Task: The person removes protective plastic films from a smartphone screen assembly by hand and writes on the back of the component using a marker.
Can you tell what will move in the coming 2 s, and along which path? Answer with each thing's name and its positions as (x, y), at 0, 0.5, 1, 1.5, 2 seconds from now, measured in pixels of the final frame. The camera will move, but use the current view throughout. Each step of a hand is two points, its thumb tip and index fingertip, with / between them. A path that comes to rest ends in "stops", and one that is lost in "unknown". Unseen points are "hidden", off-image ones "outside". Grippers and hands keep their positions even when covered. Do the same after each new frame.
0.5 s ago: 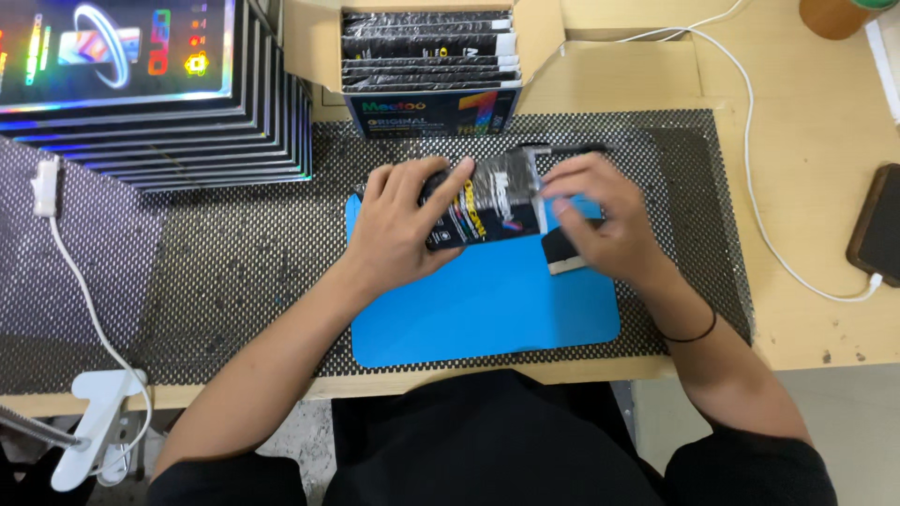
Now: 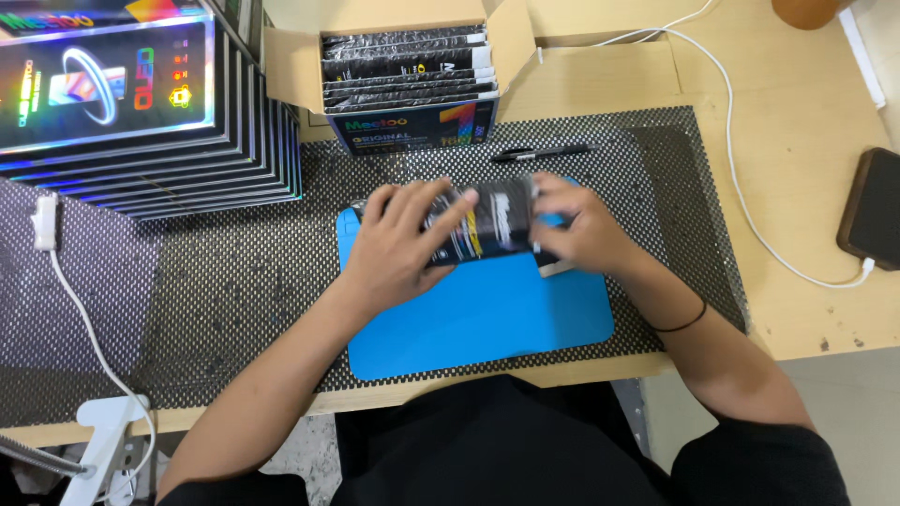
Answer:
black printed plastic pouch: (453, 224) (415, 193) (398, 197) stops
smartphone screen assembly: (512, 215) (568, 196) (454, 178) (491, 151) (497, 144)
left hand: (456, 258)/(474, 198) (474, 259)/(468, 184) (446, 211)/(452, 197) (498, 259)/(499, 243) (485, 257)/(507, 256)
right hand: (511, 231)/(521, 236) (615, 137)/(597, 150) (486, 252)/(476, 233) (519, 229)/(507, 213) (527, 219)/(511, 206)

